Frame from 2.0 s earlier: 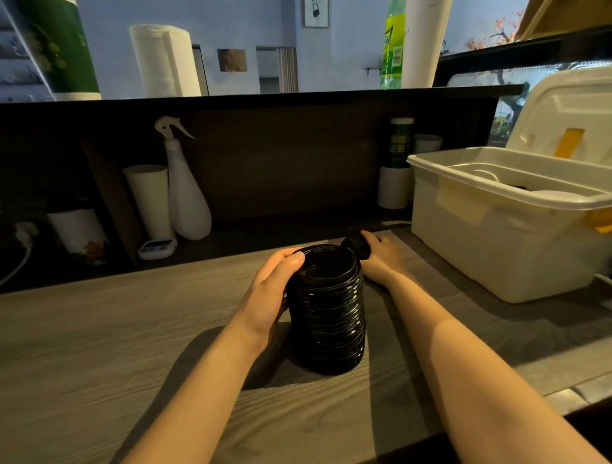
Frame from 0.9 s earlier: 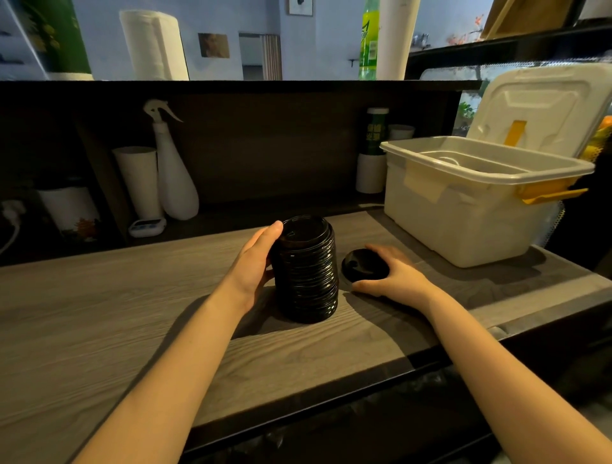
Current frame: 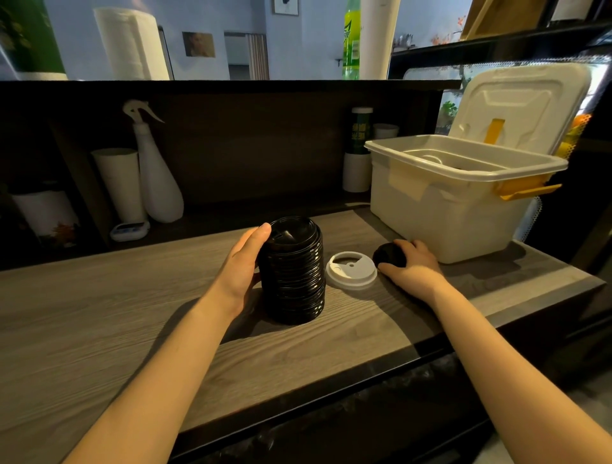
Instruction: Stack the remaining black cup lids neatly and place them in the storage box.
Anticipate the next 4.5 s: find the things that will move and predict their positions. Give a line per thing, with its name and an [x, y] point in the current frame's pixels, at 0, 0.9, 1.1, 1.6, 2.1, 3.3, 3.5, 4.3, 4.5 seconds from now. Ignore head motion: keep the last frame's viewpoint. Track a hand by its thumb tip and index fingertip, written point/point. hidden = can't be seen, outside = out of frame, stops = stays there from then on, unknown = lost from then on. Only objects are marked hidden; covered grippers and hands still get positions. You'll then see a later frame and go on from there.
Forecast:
stack of black cup lids: [292, 270] [295, 267] [296, 261] [295, 265] [311, 253] [456, 110] [455, 134] [439, 163] [438, 166]
left hand: [267, 225]/[285, 234] [248, 252]/[257, 286] [253, 259]/[258, 283] [249, 283]/[232, 312] [277, 251]/[295, 280] [437, 105]/[446, 121] [442, 127]/[445, 146] [440, 166]/[436, 180] [434, 170]/[437, 171]
right hand: [378, 261]/[395, 238] [293, 225]/[292, 229] [297, 233]/[292, 234] [296, 225]/[304, 238] [316, 222]/[315, 240] [478, 80]/[465, 101] [477, 103]/[464, 128] [453, 129]/[450, 144] [448, 140]/[441, 153]

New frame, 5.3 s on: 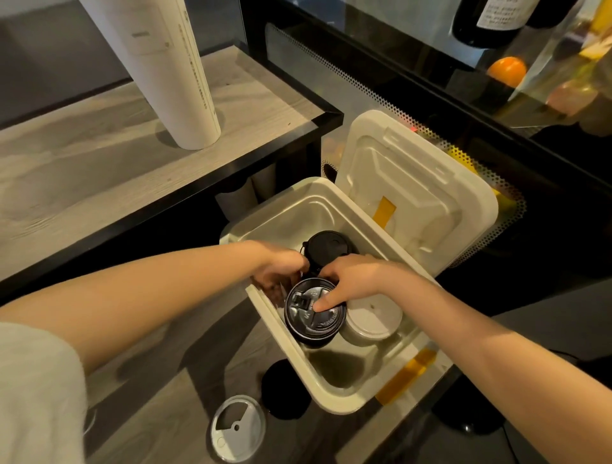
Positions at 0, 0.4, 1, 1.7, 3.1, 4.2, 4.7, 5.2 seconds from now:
stack of black cup lids: [315, 310] [313, 314] [312, 313] [312, 324] stops
single black cup lid: [286, 390] [286, 390] [286, 390] [286, 390] [227, 370] [321, 250] stops
white cup lid: [237, 429] [237, 429] [237, 429] [237, 429] [162, 376] [249, 275] [269, 271] [367, 296]
left hand: [308, 276]/[306, 300] [306, 306]/[288, 300] [303, 297]/[305, 276] [232, 328]/[222, 295] [191, 387]/[122, 347] [274, 289]/[221, 238] [294, 292]/[241, 232] [382, 325]/[351, 245]
right hand: [307, 305]/[319, 288] [313, 307]/[327, 291] [314, 295]/[318, 267] [268, 324]/[265, 296] [200, 439]/[222, 344] [324, 264]/[322, 250] [322, 256]/[317, 244] [388, 282]/[371, 278]

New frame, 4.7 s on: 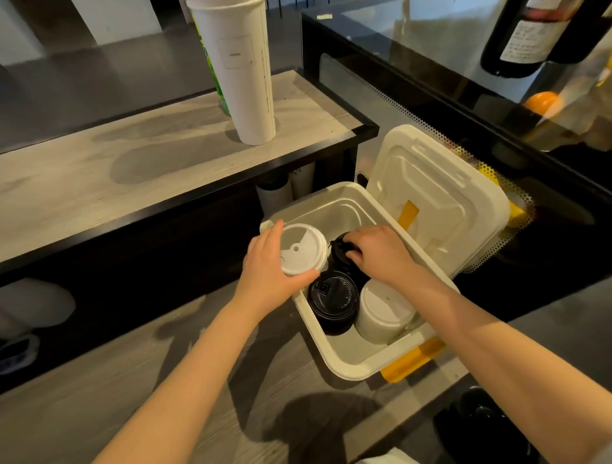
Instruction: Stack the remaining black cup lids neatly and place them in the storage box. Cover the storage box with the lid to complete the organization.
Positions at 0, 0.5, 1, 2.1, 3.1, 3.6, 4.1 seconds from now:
white cup lid: [301, 249] [385, 285] [392, 297] [389, 302] stops
white storage box lid with yellow handle: [436, 201] [436, 201] [436, 201] [428, 193] [438, 219] [470, 201] [383, 149]
left hand: [320, 269]/[282, 215] [396, 312]/[375, 239] [390, 316]/[376, 256] [415, 186]/[406, 139] [439, 170]/[442, 147] [427, 164]/[384, 125] [295, 128]/[298, 128]
right hand: [347, 249]/[344, 239] [405, 275]/[391, 271] [423, 295]/[404, 295] [446, 220]/[464, 166] [488, 236]/[502, 217] [581, 138]/outside outside

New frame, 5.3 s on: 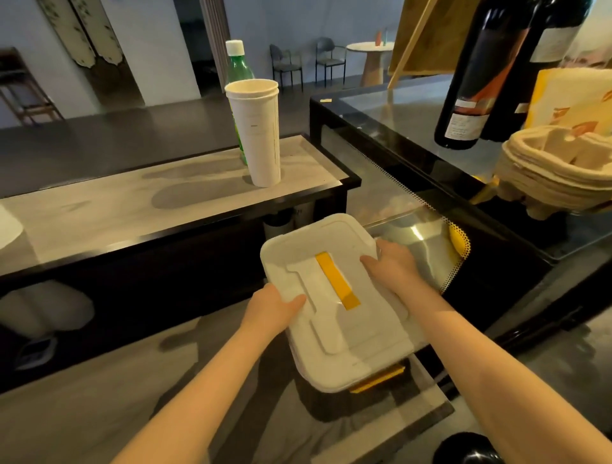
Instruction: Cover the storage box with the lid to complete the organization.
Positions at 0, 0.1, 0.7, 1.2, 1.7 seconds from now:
white storage box with yellow latch: [356, 387] [356, 387] [356, 387] [366, 372] [365, 370]
left hand: [304, 291]/[296, 288] [301, 290]/[290, 286] [296, 292]/[290, 290] [317, 291]/[295, 286] [319, 288]/[292, 283]

